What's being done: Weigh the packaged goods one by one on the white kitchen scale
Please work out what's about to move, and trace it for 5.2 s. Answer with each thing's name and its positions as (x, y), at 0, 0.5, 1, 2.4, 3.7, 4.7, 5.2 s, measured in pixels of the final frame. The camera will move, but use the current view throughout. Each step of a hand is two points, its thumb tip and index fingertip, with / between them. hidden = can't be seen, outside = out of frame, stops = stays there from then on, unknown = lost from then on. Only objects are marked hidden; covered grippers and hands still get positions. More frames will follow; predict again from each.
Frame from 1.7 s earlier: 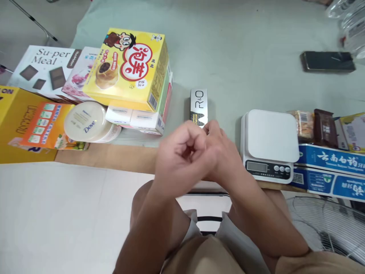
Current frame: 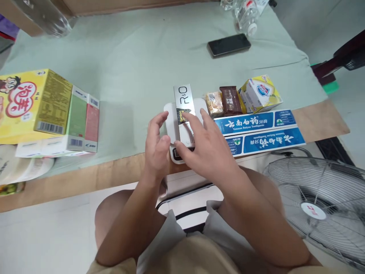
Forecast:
silver and black R&O toothpaste box: (185, 113) (185, 113) (224, 112) (262, 114) (288, 86) (259, 81) (259, 81)
left hand: (166, 136)/(170, 114) (161, 135)/(161, 113) (181, 134)/(176, 108) (231, 129)/(235, 102) (268, 128)/(276, 106) (268, 129)/(273, 110) (256, 121)/(215, 153)
right hand: (177, 142)/(183, 114) (191, 133)/(190, 109) (282, 111)/(274, 79) unknown

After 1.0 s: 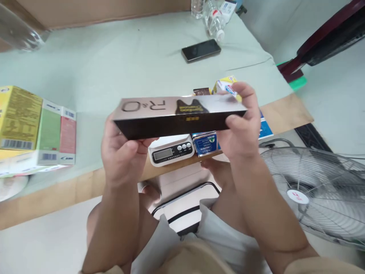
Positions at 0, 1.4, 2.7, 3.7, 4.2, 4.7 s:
silver and black R&O toothpaste box: (180, 116) (228, 113) (255, 84) (231, 82) stops
left hand: (138, 140)/(136, 116) (202, 129)/(201, 105) (240, 124)/(245, 104) (241, 126)/(243, 107) (195, 122)/(164, 154) outside

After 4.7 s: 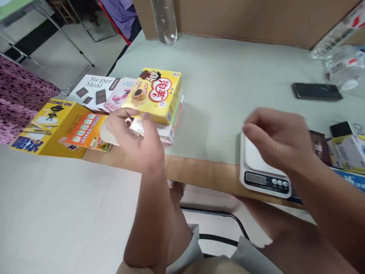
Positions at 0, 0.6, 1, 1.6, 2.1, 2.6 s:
yellow cream puff box: (154, 95) (181, 73) (280, 133) (270, 141) (284, 133) outside
left hand: (145, 110)/(139, 118) (174, 124)/(127, 78) (263, 154)/(244, 112) (253, 133)/(240, 125) (295, 133)/(274, 123) outside
right hand: (239, 128)/(252, 141) (208, 83)/(211, 49) (297, 158)/(320, 139) (327, 163)/(327, 153) outside outside

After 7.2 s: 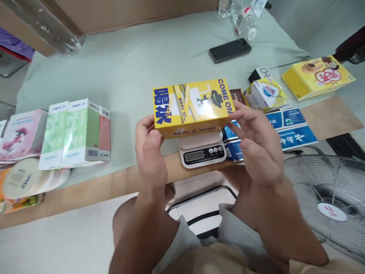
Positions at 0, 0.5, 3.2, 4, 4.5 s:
yellow COME ON box: (194, 107) (193, 106) outside outside (362, 95)
left hand: (154, 126)/(159, 115) (153, 123)/(159, 111) outside unknown
right hand: (235, 140)/(228, 116) (233, 132)/(234, 101) outside outside outside

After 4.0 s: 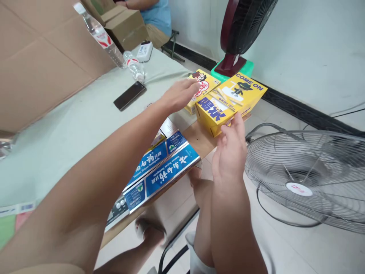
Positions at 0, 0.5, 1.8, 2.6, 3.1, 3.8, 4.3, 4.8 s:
yellow COME ON box: (231, 103) (232, 98) (225, 122) stops
right hand: (221, 124)/(234, 108) (220, 117)/(241, 104) (230, 134)/(236, 137) (239, 156)/(235, 166) unknown

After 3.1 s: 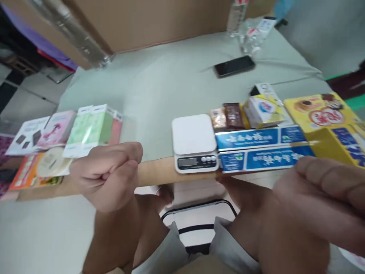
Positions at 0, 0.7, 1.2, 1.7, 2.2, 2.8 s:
white Super Meal box: (27, 135) (27, 135) (38, 144) (25, 145) outside (176, 123)
left hand: (142, 160)/(106, 178) outside outside outside/(12, 165) outside (151, 149)/(162, 116)

